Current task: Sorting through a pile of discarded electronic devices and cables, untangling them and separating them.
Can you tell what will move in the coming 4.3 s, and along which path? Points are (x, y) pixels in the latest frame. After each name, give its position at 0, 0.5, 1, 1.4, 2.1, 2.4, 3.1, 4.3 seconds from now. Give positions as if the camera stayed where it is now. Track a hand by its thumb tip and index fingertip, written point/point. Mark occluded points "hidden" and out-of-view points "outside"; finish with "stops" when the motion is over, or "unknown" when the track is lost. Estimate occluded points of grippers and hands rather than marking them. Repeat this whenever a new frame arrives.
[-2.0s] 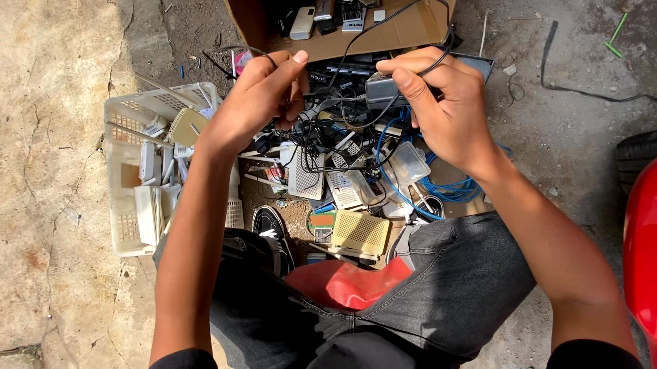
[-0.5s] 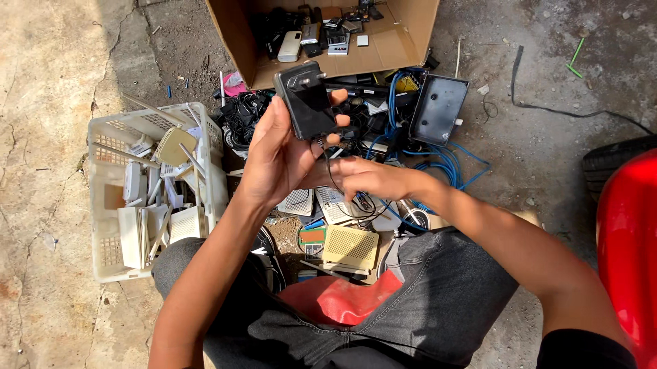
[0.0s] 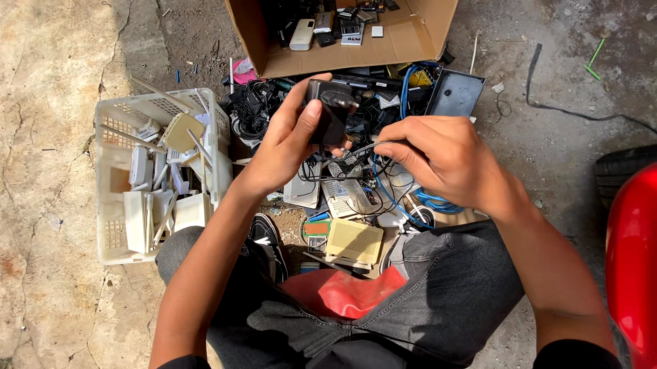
black power adapter with thin cord: (328, 111) (355, 155) (358, 150) (316, 107) (366, 160) (323, 109) (366, 157) (356, 146)
left hand: (317, 107)/(332, 80) (344, 140)/(360, 133) (345, 151)/(359, 128) (312, 107)/(305, 101) (351, 160)/(363, 137) (307, 109)/(318, 95) (358, 164)/(363, 141) (351, 152)/(353, 129)
right hand: (381, 150)/(383, 140) (376, 109)/(373, 126) (364, 114)/(370, 137) (352, 165)/(356, 172) (375, 118)/(373, 129) (347, 152)/(342, 163) (391, 136)/(374, 124) (365, 165)/(386, 171)

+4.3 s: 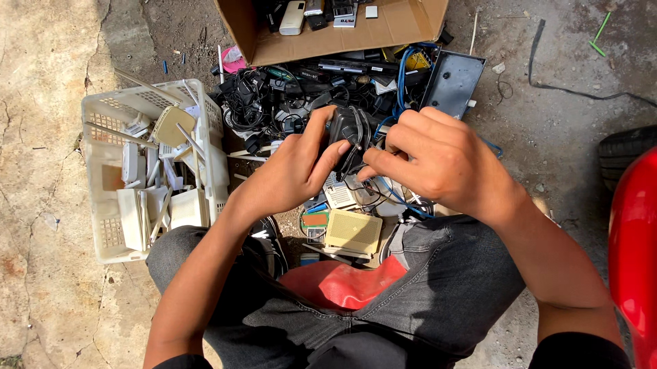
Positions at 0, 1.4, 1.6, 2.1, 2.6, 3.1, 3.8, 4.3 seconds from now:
black power adapter with thin cord: (348, 137) (328, 119) (348, 141) (346, 140) (295, 85) (337, 124) (331, 111) (335, 110)
left hand: (344, 145)/(345, 119) (323, 122)/(322, 99) (340, 152)/(340, 120) (333, 147)/(339, 120) (291, 95)/(278, 79) (330, 138)/(330, 114) (335, 124)/(298, 127) (333, 124)/(313, 115)
right hand: (358, 159)/(380, 164) (382, 158)/(374, 159) (395, 128)/(380, 138) (367, 106)/(356, 121) (344, 165)/(339, 161) (357, 150)/(361, 140) (352, 136)/(354, 116) (364, 117)/(360, 118)

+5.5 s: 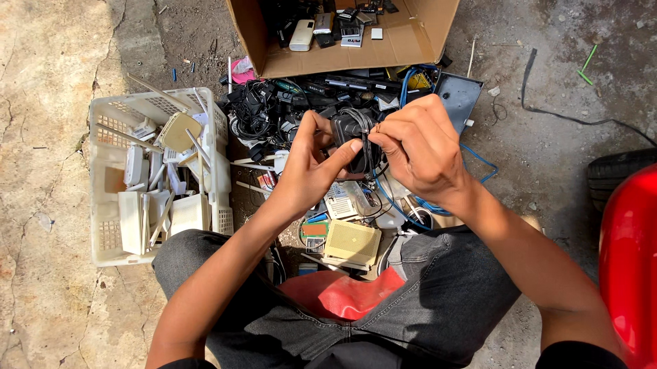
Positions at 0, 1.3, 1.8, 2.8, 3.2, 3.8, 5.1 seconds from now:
black power adapter with thin cord: (354, 138) (329, 129) (337, 140) (295, 58) (290, 33) (283, 35) (283, 35)
left hand: (358, 143)/(340, 133) (343, 156)/(332, 108) (335, 162)/(329, 119) (292, 75)/(282, 62) (298, 76)/(289, 66) (306, 85)/(300, 69) (310, 162)/(313, 155)
right hand: (374, 131)/(375, 129) (346, 144)/(347, 102) (342, 155)/(342, 120) (293, 70)/(304, 56) (286, 46)/(301, 43) (295, 92)/(294, 87) (387, 181)/(379, 175)

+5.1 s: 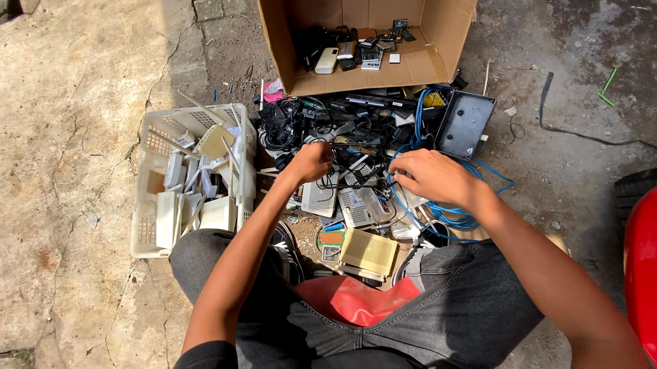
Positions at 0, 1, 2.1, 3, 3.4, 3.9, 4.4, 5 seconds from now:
dusty black power adapter with folded cable: hidden (316, 148) (392, 94) (330, 74) (313, 121) (362, 189) (336, 180) (322, 146)
left hand: (329, 164)/(332, 159) (336, 159)/(330, 162) (390, 107)/(386, 86) (335, 94)/(324, 70) (322, 125)/(308, 121) (368, 207)/(383, 183) (358, 201)/(362, 167) (340, 160)/(334, 122)
right hand: (397, 175)/(391, 171) (394, 197)/(391, 186) (372, 140)/(366, 134) (372, 183)/(371, 175) (421, 137)/(443, 88) (511, 87)/(527, 67) (399, 147)/(384, 143) (372, 185)/(377, 176)

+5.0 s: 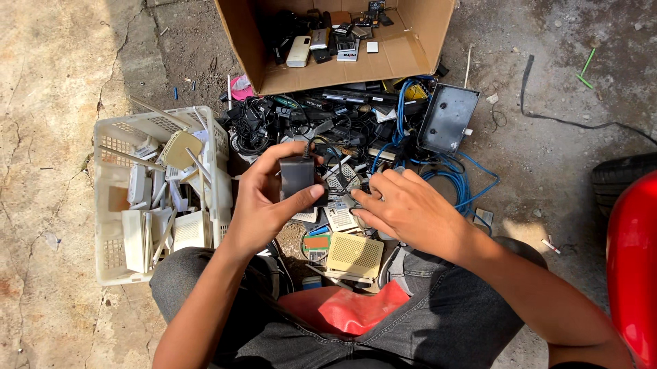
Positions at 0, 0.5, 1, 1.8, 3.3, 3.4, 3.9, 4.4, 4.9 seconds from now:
dusty black power adapter with folded cable: (298, 178) (304, 188) (298, 184) (325, 221) (301, 166) (312, 167) (344, 226) (274, 184) (374, 266)
left hand: (319, 193)/(309, 149) (330, 200)/(321, 158) (302, 166)/(319, 164) (348, 184)/(349, 169) (312, 174)/(326, 153) (328, 169)/(341, 161) (347, 179)/(351, 189) (256, 133)/(271, 176) (377, 235)/(382, 240)
right hand: (357, 211)/(361, 199) (375, 179)/(371, 157) (388, 161)/(383, 142) (377, 148)/(366, 151) (374, 168)/(361, 158) (354, 199)/(338, 195) (356, 213)/(333, 218) (369, 199)/(355, 197) (364, 184)/(381, 172)

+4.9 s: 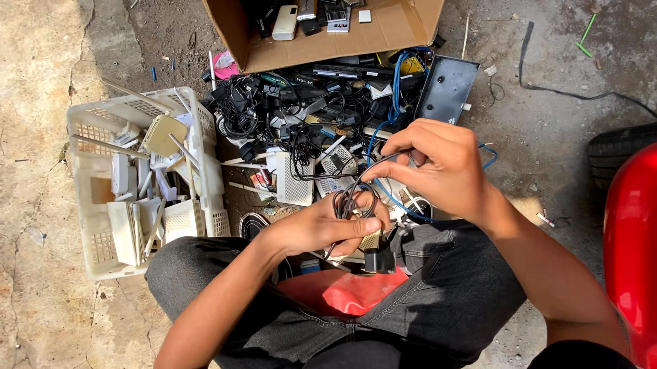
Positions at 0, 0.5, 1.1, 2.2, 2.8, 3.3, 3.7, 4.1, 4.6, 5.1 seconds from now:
dusty black power adapter with folded cable: (377, 256) (309, 172) (337, 187) (320, 187) (321, 185) (343, 134) (348, 93) (351, 50) (313, 38) (311, 19)
left hand: (379, 223)/(384, 227) (330, 147)/(326, 175) (346, 179)/(347, 200) (292, 143)/(278, 171) (319, 143)/(315, 187) (333, 108)/(321, 106) (361, 104)/(317, 94) (332, 105)/(321, 89) (303, 68)/(302, 67) (299, 77)/(296, 77)
right hand: (364, 170)/(383, 156) (345, 192)/(315, 174) (348, 211)/(357, 211) (330, 187)/(347, 213) (327, 168)/(329, 178) (321, 178)/(335, 113) (346, 116)/(339, 91) (347, 63)/(353, 47) (308, 47)/(315, 43) (303, 19)/(316, 17)

